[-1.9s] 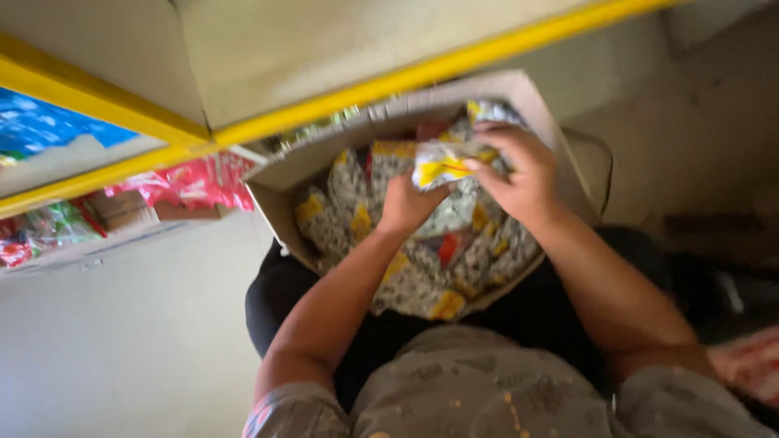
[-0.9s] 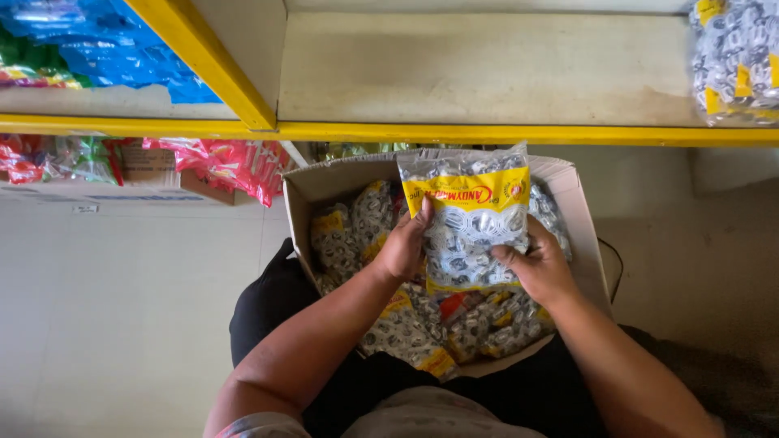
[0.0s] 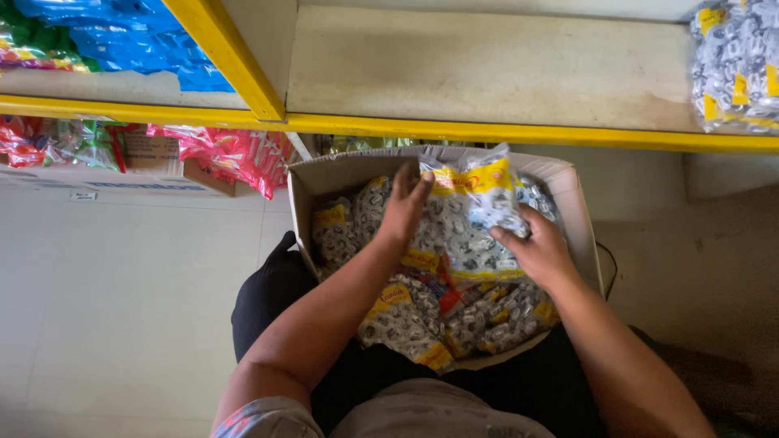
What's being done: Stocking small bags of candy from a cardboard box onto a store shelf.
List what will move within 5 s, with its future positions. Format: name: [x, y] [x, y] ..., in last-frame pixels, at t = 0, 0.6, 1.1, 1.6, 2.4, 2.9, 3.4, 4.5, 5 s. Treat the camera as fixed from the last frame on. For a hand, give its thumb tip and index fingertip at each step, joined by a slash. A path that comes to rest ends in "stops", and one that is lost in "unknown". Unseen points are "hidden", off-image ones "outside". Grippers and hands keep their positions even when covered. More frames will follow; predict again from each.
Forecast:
silver and yellow candy bag: [475, 217] [475, 270] [470, 227] [483, 221] [468, 233] [469, 240] [485, 235] [509, 202] outside
left hand: [433, 176]/[408, 163] [468, 294]/[469, 253] [464, 225]/[457, 222] [470, 231]/[466, 209] [461, 231]/[463, 209] [461, 220]/[461, 207] [479, 244]/[479, 217] [441, 219]/[450, 206] [408, 223]/[410, 216]
right hand: [495, 231]/[500, 207] [497, 280]/[477, 259] [514, 204]/[547, 180] [501, 214]/[507, 192] [471, 239]/[471, 223] [476, 235]/[474, 216] [500, 216]/[500, 199] [555, 226]/[537, 198] outside

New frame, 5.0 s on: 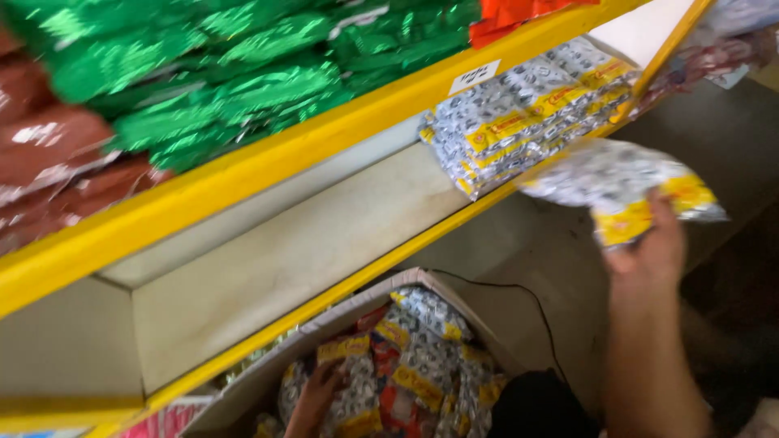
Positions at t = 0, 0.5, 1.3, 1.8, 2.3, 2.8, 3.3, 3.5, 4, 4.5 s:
silver and yellow candy bag: [621, 185] [678, 47] hidden hidden hidden hidden hidden hidden hidden hidden
silver and yellow candy bag: [432, 313] [432, 313] [432, 313] [388, 290] [393, 293] [314, 330] [333, 352] [336, 352] [330, 356] [332, 357]
left hand: [342, 369]/[344, 359] [327, 384]/[326, 382] [349, 376]/[342, 364] [333, 345]/[329, 333] [341, 337]/[336, 327] [295, 330]/[319, 306] [317, 352]/[326, 335] [329, 350]/[315, 335] [327, 352]/[323, 336] [317, 351]/[322, 338]
right hand: [654, 188]/[641, 168] [712, 45]/[704, 25] unknown

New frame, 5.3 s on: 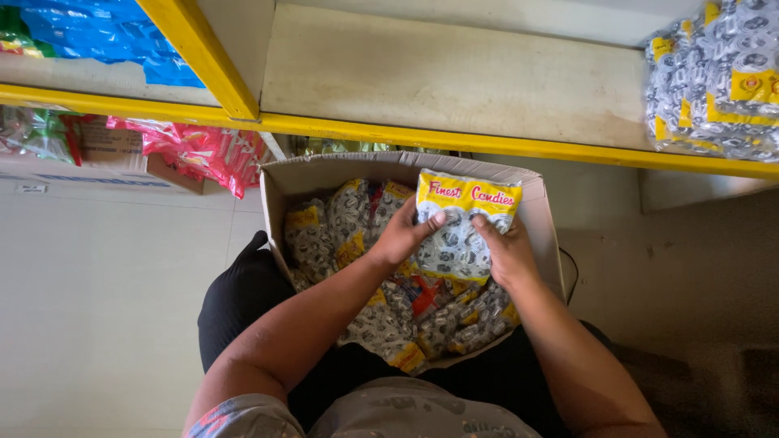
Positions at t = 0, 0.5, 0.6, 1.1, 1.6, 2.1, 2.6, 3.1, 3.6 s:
silver and yellow candy bag: [460, 227] [460, 225] [454, 212] [438, 178] [458, 188] [463, 199] [526, 211] outside outside
left hand: [445, 218]/[438, 196] [457, 233]/[441, 197] [447, 216]/[430, 187] [423, 185]/[406, 162] [403, 177]/[405, 159] [408, 180]/[412, 167] [425, 188]/[443, 197] [425, 194]/[426, 194] [427, 193]/[428, 192]
right hand: [478, 221]/[480, 205] [492, 206]/[484, 197] [500, 203]/[484, 195] [462, 225]/[456, 206] [484, 231]/[493, 196] [495, 238]/[488, 203] [553, 241]/[548, 204] outside outside

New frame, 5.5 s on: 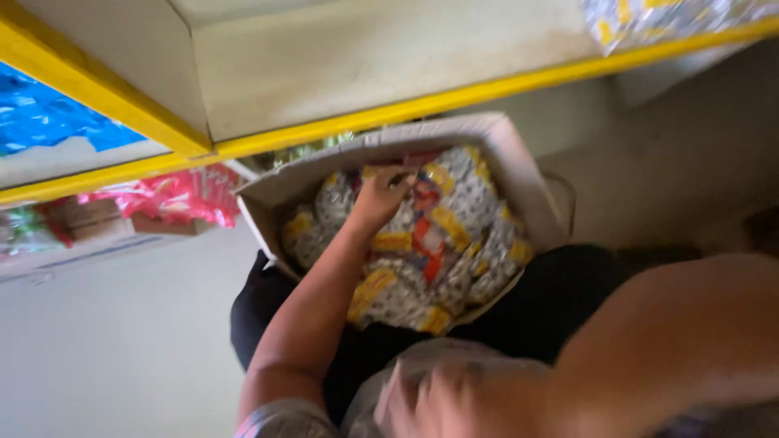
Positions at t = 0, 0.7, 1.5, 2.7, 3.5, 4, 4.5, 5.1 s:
silver and yellow candy bag: [463, 212] [482, 216] [464, 187] [436, 183] [414, 154] [448, 188] [436, 210] [440, 205]
left hand: [412, 177]/[411, 168] [411, 175]/[409, 168] [441, 195]/[433, 172] [423, 190]/[381, 145] [401, 174]/[406, 159] [440, 221]/[395, 158] [430, 203]/[428, 196] [402, 188]/[414, 183]

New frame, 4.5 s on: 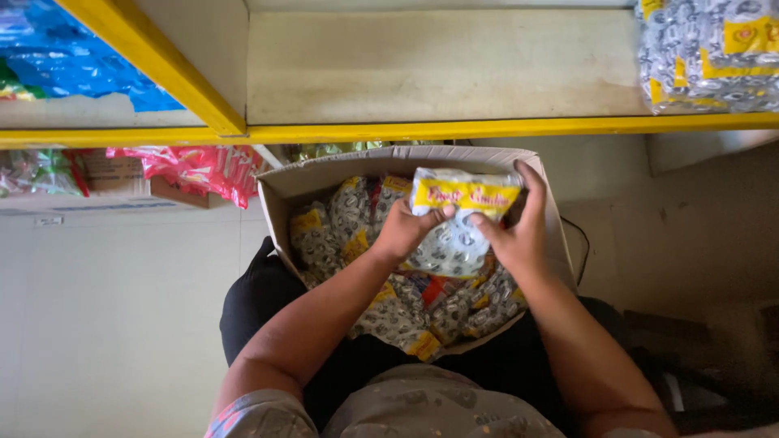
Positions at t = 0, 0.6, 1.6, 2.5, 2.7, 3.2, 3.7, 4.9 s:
silver and yellow candy bag: [458, 224] [458, 220] [437, 167] outside outside outside outside outside
silver and yellow candy bag: [391, 198] [391, 198] [391, 198] [391, 198] [391, 198] [391, 198] [391, 198] [417, 205]
left hand: [451, 216]/[449, 208] [427, 196]/[436, 193] [430, 183]/[426, 163] [442, 211]/[441, 200] [439, 210]/[435, 203] [441, 207]/[436, 199] [441, 198]/[438, 190] [402, 150]/[399, 142]
right hand: [466, 221]/[499, 176] [480, 202]/[478, 191] [471, 209]/[465, 185] [737, 203]/[737, 176] outside outside outside [437, 202]/[435, 200]

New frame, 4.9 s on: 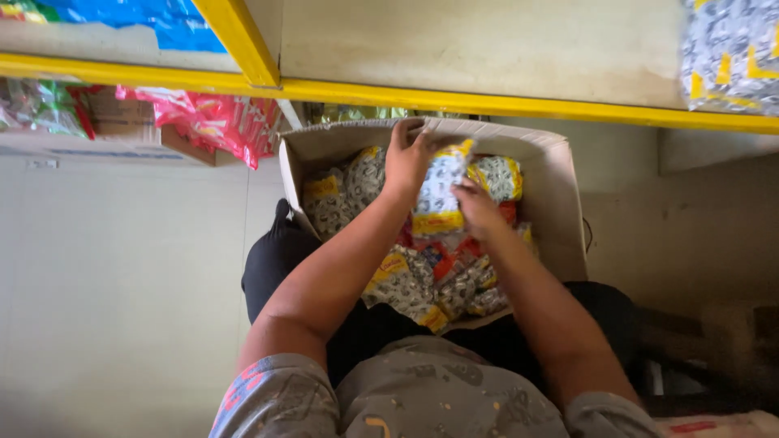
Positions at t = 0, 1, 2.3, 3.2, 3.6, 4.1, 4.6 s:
silver and yellow candy bag: [438, 189] [505, 186] [496, 189] [489, 191] [453, 149] [524, 170] outside
left hand: [427, 131]/[424, 123] [476, 200]/[481, 189] [468, 197]/[469, 186] [458, 186]/[459, 180] [409, 145]/[418, 138] [451, 176]/[457, 173] [428, 185]/[429, 174]
right hand: [452, 189]/[449, 187] [514, 195]/[514, 171] [512, 200]/[507, 185] [543, 179]/[514, 169] [546, 180]/[496, 164] [530, 194]/[535, 164] outside

